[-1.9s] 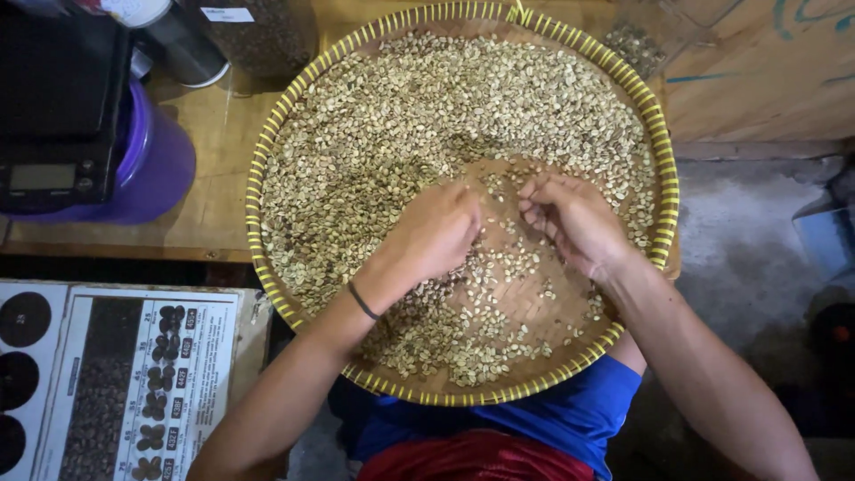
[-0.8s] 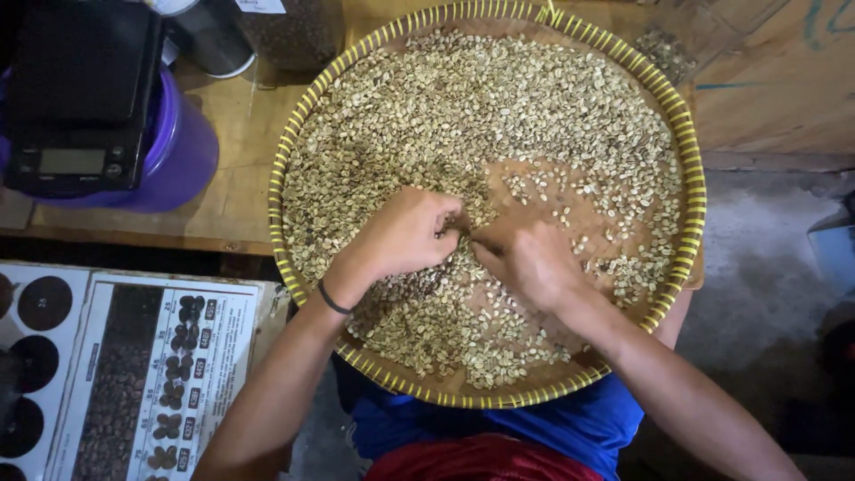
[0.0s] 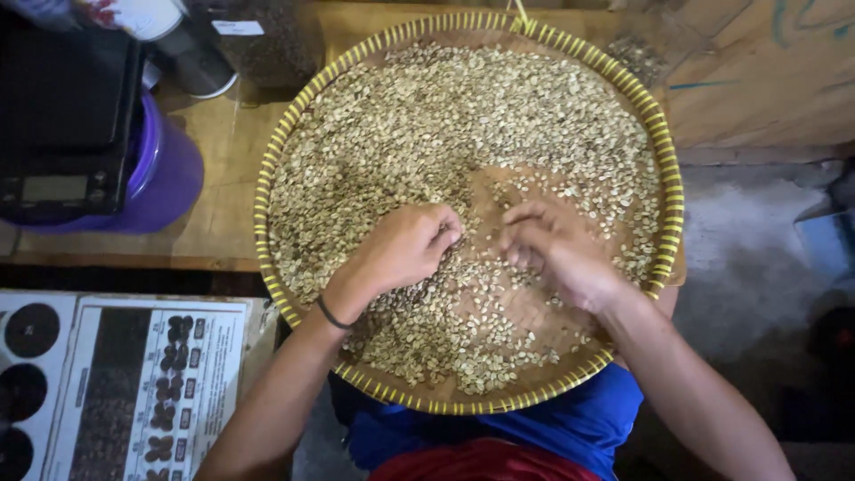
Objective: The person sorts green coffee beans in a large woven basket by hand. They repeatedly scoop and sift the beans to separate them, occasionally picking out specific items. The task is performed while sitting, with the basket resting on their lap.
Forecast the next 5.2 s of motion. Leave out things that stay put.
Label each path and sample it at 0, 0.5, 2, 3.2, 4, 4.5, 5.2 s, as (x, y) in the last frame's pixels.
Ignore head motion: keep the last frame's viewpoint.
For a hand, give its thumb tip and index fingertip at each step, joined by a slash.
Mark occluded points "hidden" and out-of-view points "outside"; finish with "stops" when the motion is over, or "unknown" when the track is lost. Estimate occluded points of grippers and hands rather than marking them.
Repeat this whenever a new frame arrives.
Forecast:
left hand: (450, 239)/(453, 241) (461, 192)/(466, 196) (546, 195)/(543, 224) (430, 176)/(425, 173) (437, 199)/(445, 190) (479, 197)/(484, 194) (446, 165)/(451, 165)
right hand: (509, 235)/(498, 216) (591, 182)/(584, 170) (609, 190)/(596, 187) (397, 278)/(416, 209) (481, 212)/(478, 205) (512, 189)/(516, 177) (496, 239)/(489, 229)

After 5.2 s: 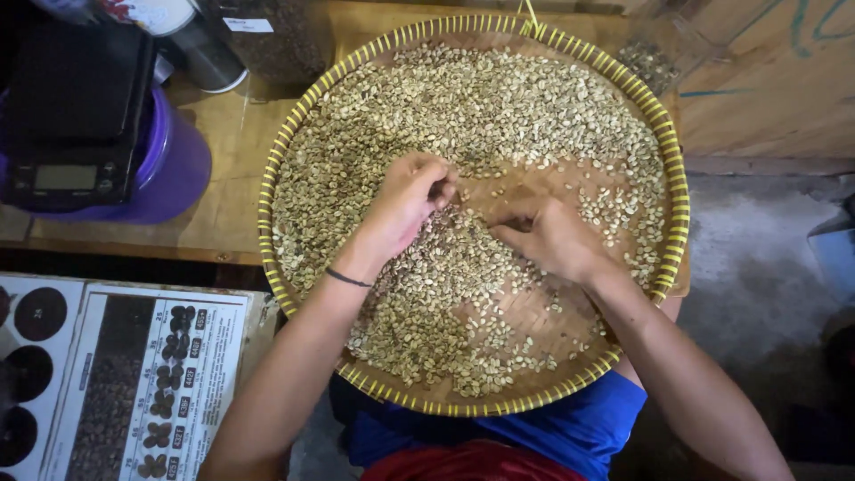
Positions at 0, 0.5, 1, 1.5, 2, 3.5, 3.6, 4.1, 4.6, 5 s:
left hand: (447, 168)/(453, 168) (442, 216)/(450, 209) (432, 202)/(441, 194) (438, 212)/(442, 207) (466, 238)/(473, 234) (451, 221)/(449, 224) (452, 213)/(447, 215) (436, 173)/(442, 166) (435, 160)/(477, 175) (415, 161)/(468, 169)
right hand: (495, 243)/(488, 233) (494, 247)/(501, 242) (501, 224)/(501, 222) (495, 233)/(488, 224) (506, 209)/(496, 207) (517, 199)/(500, 198) (514, 204)/(495, 212) (490, 221)/(482, 213) (473, 212)/(468, 200) (513, 174)/(488, 153)

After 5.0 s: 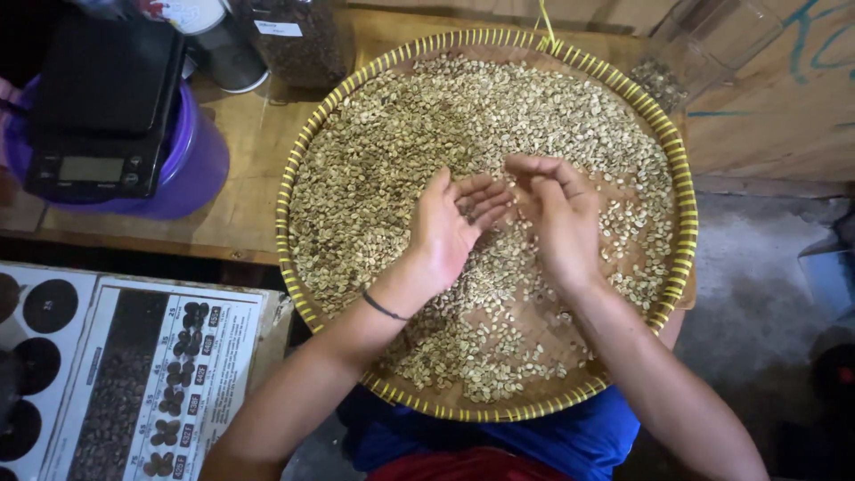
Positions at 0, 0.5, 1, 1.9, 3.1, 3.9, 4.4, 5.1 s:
pile of green coffee beans: (462, 203) (462, 203) (462, 203) (468, 202) (474, 206) (481, 208) stops
left hand: (439, 167)/(489, 177) (574, 248)/(562, 187) (523, 185)/(541, 148) (510, 227)/(498, 174) (546, 218)/(505, 159) (427, 219)/(445, 162) (415, 212)/(429, 182) (419, 205)/(426, 195)
right hand: (538, 183)/(515, 162) (526, 178)/(475, 182) (502, 198)/(510, 218) (703, 19)/(695, 6) (616, 160)/(597, 144) (523, 202)/(533, 159) (499, 210)/(490, 200) (460, 206)/(455, 198)

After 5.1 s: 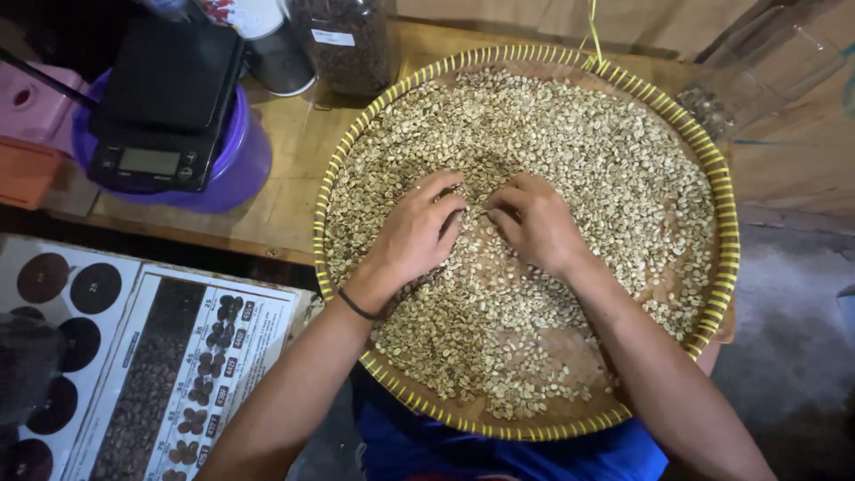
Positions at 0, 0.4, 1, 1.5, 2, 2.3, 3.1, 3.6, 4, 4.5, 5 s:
left hand: (456, 218)/(464, 208) (455, 224)/(463, 221) (458, 222)/(456, 220) (468, 213)/(470, 197) (452, 191)/(460, 203) (478, 234)/(476, 219) (474, 218)/(479, 217) (467, 186)/(471, 222) (511, 274)/(516, 270) (509, 256)/(515, 250) (500, 218)/(509, 229)
right hand: (496, 221)/(492, 213) (498, 226)/(490, 216) (475, 248)/(476, 239) (489, 234)/(492, 218) (525, 220)/(512, 215) (525, 241)/(522, 230) (506, 217)/(512, 215) (524, 242)/(513, 231) (549, 273)/(545, 265) (539, 278)/(536, 268) (533, 271)/(540, 270)

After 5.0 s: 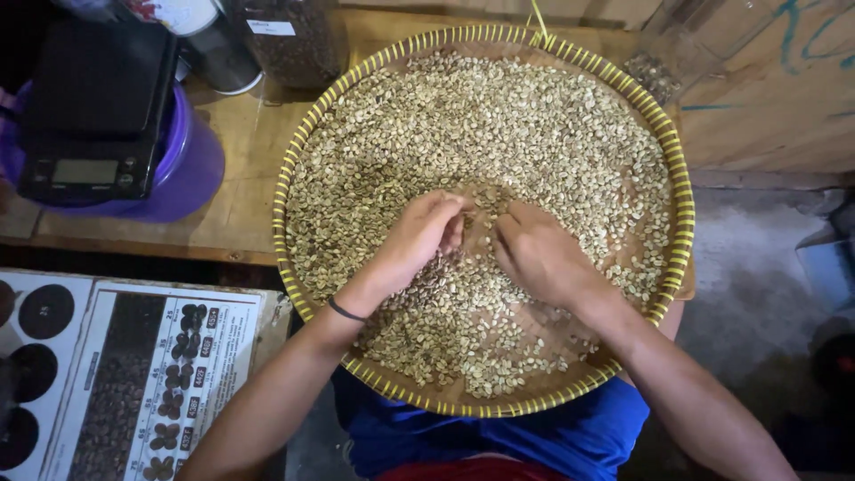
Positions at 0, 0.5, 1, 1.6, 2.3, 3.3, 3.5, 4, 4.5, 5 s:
left hand: (458, 201)/(469, 211) (558, 241)/(531, 195) (513, 217)/(494, 169) (483, 245)/(462, 185) (385, 217)/(317, 183) (480, 204)/(440, 151) (373, 225)/(314, 193) (388, 212)/(334, 176) (400, 214)/(376, 171) (442, 220)/(417, 171)
right hand: (497, 251)/(505, 249) (492, 206)/(483, 206) (638, 39)/(657, 90) (616, 96)/(581, 79) (522, 166)/(524, 128) (537, 156)/(537, 126) (530, 160)/(529, 137) (533, 157)/(528, 136) (401, 206)/(386, 170) (474, 191)/(481, 140)

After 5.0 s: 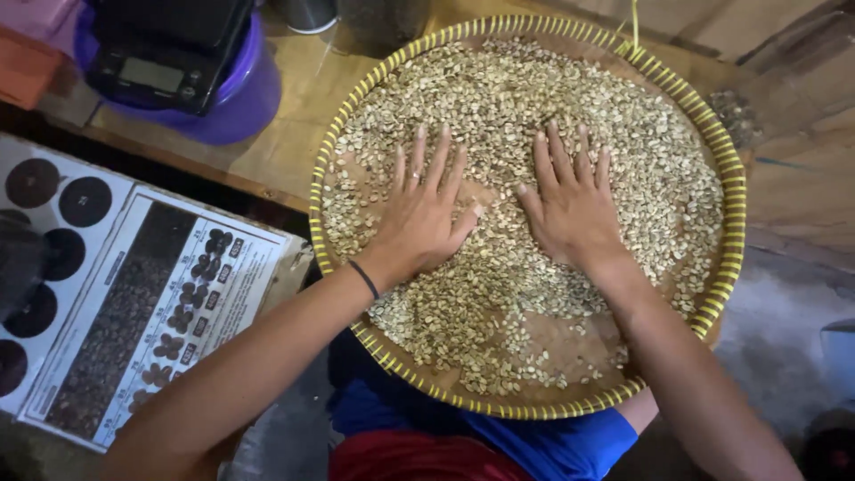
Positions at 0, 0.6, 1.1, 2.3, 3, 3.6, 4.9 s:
left hand: (478, 207)/(464, 152) (502, 226)/(499, 170) (463, 167)/(477, 162) (478, 174)/(474, 174) (465, 159)/(463, 158) (472, 185)/(476, 183) (476, 187)/(475, 188)
right hand: (517, 187)/(537, 136) (565, 212)/(571, 170) (505, 189)/(496, 175) (522, 177)/(526, 171) (505, 195)/(500, 187) (493, 198)/(498, 193) (500, 196)/(501, 195)

